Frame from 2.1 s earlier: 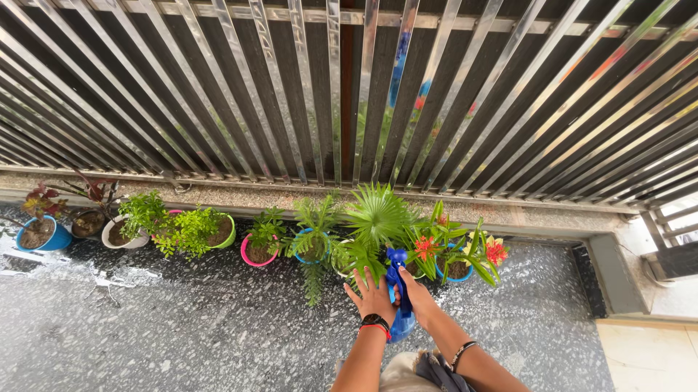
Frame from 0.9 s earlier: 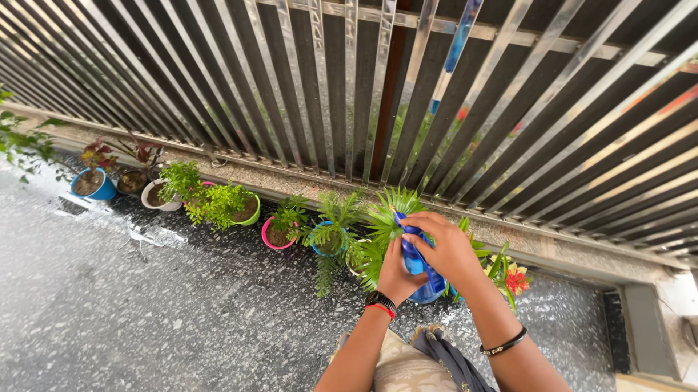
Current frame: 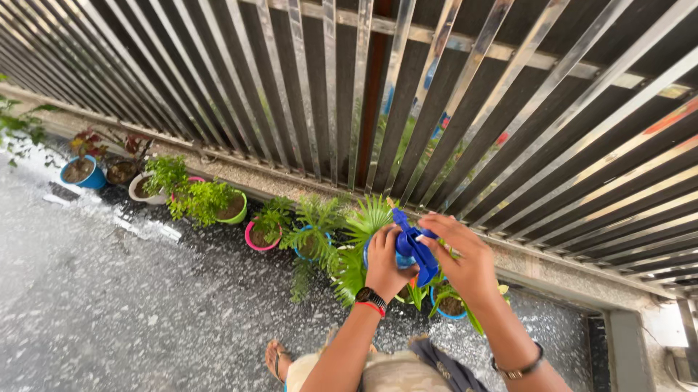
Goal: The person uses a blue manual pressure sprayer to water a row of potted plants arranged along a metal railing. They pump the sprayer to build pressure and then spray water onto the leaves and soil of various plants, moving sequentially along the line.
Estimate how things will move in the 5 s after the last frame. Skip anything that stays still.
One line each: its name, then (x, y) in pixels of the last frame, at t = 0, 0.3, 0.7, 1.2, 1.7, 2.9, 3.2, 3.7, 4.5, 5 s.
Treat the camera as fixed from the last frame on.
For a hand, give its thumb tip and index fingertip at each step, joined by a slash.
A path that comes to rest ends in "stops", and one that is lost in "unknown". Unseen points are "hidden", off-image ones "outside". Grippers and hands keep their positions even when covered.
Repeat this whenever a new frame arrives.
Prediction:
blue pressure sprayer: (406, 246) (407, 240) (409, 228) (399, 229) (405, 250) (419, 257) (423, 270) (410, 279) (396, 291) (388, 295)
left hand: (416, 268)/(400, 229) (425, 260)/(413, 222) (425, 250)/(425, 213) (416, 253)/(420, 215) (421, 270)/(412, 233) (438, 282)/(434, 243) (442, 296)/(431, 254) (420, 294)/(403, 255) (395, 312)/(377, 268) (386, 317)/(366, 278)
right hand: (425, 242)/(425, 224) (465, 237)/(472, 220) (502, 245)/(512, 228) (517, 253)/(523, 234) (515, 248)/(529, 225) (592, 283)/(602, 262) (484, 279)/(483, 264) (438, 268)/(439, 253) (409, 264)/(402, 281) (400, 270)/(390, 288)

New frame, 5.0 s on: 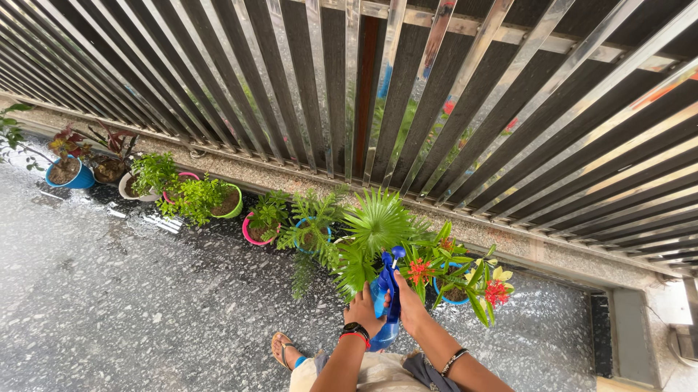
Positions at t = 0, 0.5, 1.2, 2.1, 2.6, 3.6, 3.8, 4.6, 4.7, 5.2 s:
blue pressure sprayer: (386, 298) (370, 302) (317, 301) (231, 288) (165, 255) (127, 232) (107, 238) (75, 236) (67, 227) (61, 205)
left hand: (386, 320)/(363, 281) (371, 327)/(347, 287) (318, 319)/(303, 280) (236, 301)/(228, 266) (174, 265)/(160, 237) (122, 244)/(131, 213) (106, 248)/(119, 216) (86, 243)/(92, 217) (82, 234)/(82, 210) (72, 211)/(70, 190)
right hand: (397, 272)/(388, 291) (376, 279)/(369, 299) (321, 278)/(315, 295) (222, 278)/(219, 290) (160, 242)/(157, 258) (135, 212)/(125, 226) (117, 219)/(106, 231) (68, 217)/(63, 230) (56, 208)/(53, 221) (54, 183)/(49, 199)

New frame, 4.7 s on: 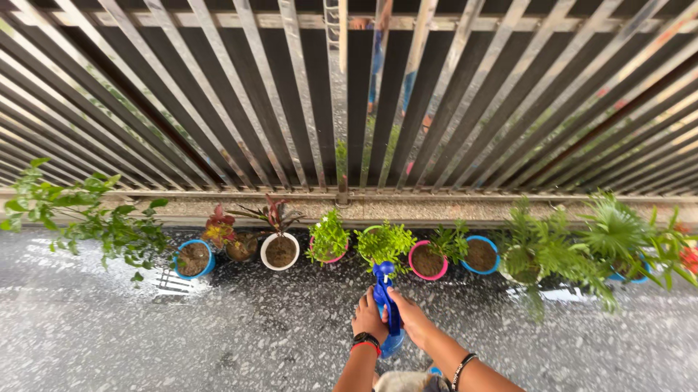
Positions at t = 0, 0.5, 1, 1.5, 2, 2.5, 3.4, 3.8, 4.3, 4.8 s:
blue pressure sprayer: (387, 307) (357, 286) (354, 290) (360, 282) (379, 287) (378, 281) (365, 273) (364, 281) (351, 285) (285, 295)
left hand: (386, 311)/(368, 286) (356, 291)/(338, 269) (353, 298)/(337, 270) (372, 292)/(354, 259) (397, 296)/(377, 265) (396, 286)/(381, 260) (377, 272)/(369, 256) (380, 283)/(368, 263) (369, 284)/(355, 262) (306, 291)/(292, 270)
right hand: (392, 288)/(385, 304) (358, 264)/(354, 282) (355, 265)/(351, 284) (359, 270)/(359, 243) (373, 265)/(368, 250) (407, 250)/(403, 227) (375, 289)/(366, 275) (389, 271)/(385, 250) (352, 284)/(349, 260) (281, 304)/(272, 287)

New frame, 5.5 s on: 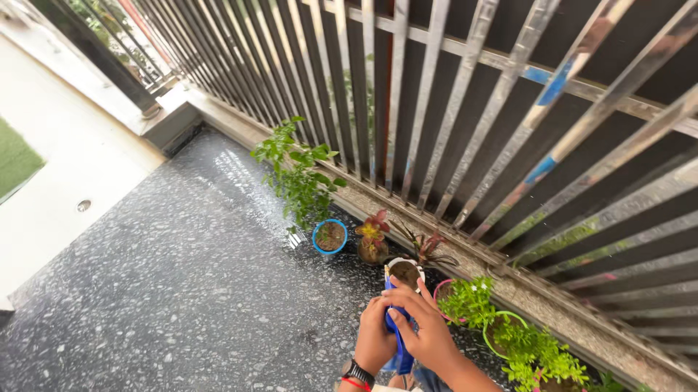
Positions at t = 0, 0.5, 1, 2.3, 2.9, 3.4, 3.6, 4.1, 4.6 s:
blue pressure sprayer: (397, 329) (330, 239) (294, 204) (295, 196) (303, 210) (297, 219) (295, 214) (272, 171) (253, 158)
left hand: (401, 320)/(398, 300) (335, 241)/(323, 215) (298, 203)/(290, 181) (297, 212)/(289, 189) (304, 227)/(299, 201) (300, 235)/(293, 216) (298, 223)/(291, 200) (282, 193)/(283, 162) (279, 188)/(275, 158)
right hand: (391, 310)/(385, 299) (359, 246)/(360, 246) (318, 205)/(317, 214) (299, 178)/(296, 190) (308, 188)/(302, 203) (295, 199)/(293, 211) (298, 199)/(296, 209) (267, 161)/(272, 146) (253, 121)/(254, 114)

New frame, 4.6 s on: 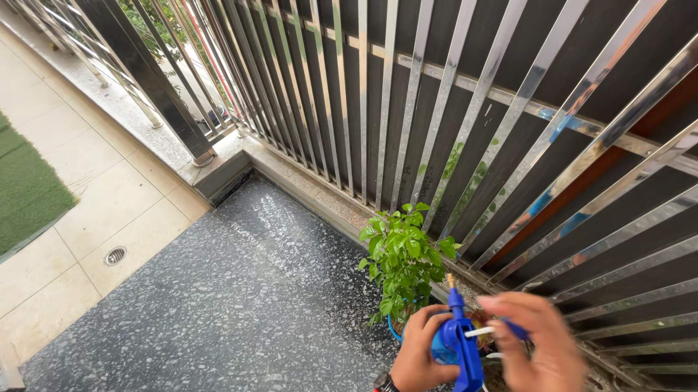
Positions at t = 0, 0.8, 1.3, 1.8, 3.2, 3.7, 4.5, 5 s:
blue pressure sprayer: (450, 343) (421, 332) (412, 339) (419, 343) (407, 336) (407, 342) (428, 347) (446, 335)
left hand: (465, 368)/(451, 318) (442, 334)/(431, 313) (428, 335)/(420, 313) (439, 342)/(428, 319) (425, 335)/(419, 312) (422, 347)/(422, 321) (442, 351)/(439, 326) (456, 348)/(447, 312)
right hand: (494, 321)/(491, 307) (479, 318)/(475, 306) (427, 328)/(422, 315) (456, 323)/(451, 317) (469, 313)/(468, 298) (432, 334)/(426, 327) (453, 340)/(440, 335) (482, 349)/(484, 336)

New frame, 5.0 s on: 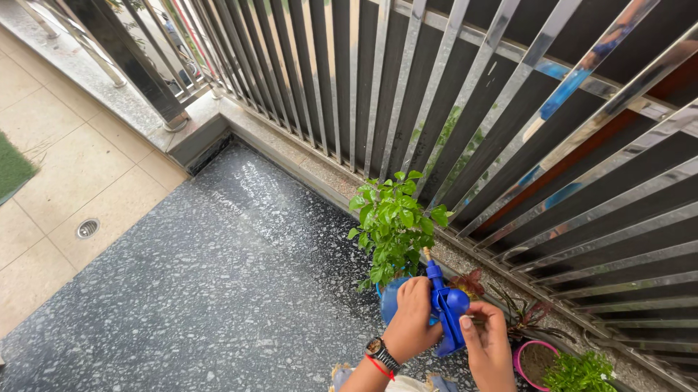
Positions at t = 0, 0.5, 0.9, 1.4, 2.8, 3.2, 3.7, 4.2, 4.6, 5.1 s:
blue pressure sprayer: (432, 307) (438, 295) (436, 298) (429, 295) (449, 353) (448, 349) (448, 355) (482, 358) stops
left hand: (442, 320)/(434, 285) (448, 310)/(437, 273) (437, 301)/(416, 276) (426, 297)/(410, 274) (438, 374)/(431, 340) (440, 363)/(438, 338) (438, 371)/(435, 343) (460, 381)/(473, 351) stops
right hand: (467, 320)/(469, 306) (469, 299)/(455, 317) (455, 280)/(444, 299) (439, 272)/(429, 292) (464, 340)/(452, 349) (460, 336)/(449, 343) (460, 342)/(449, 352) (501, 360)/(484, 363) (502, 353)/(485, 357) (505, 356)/(489, 358)

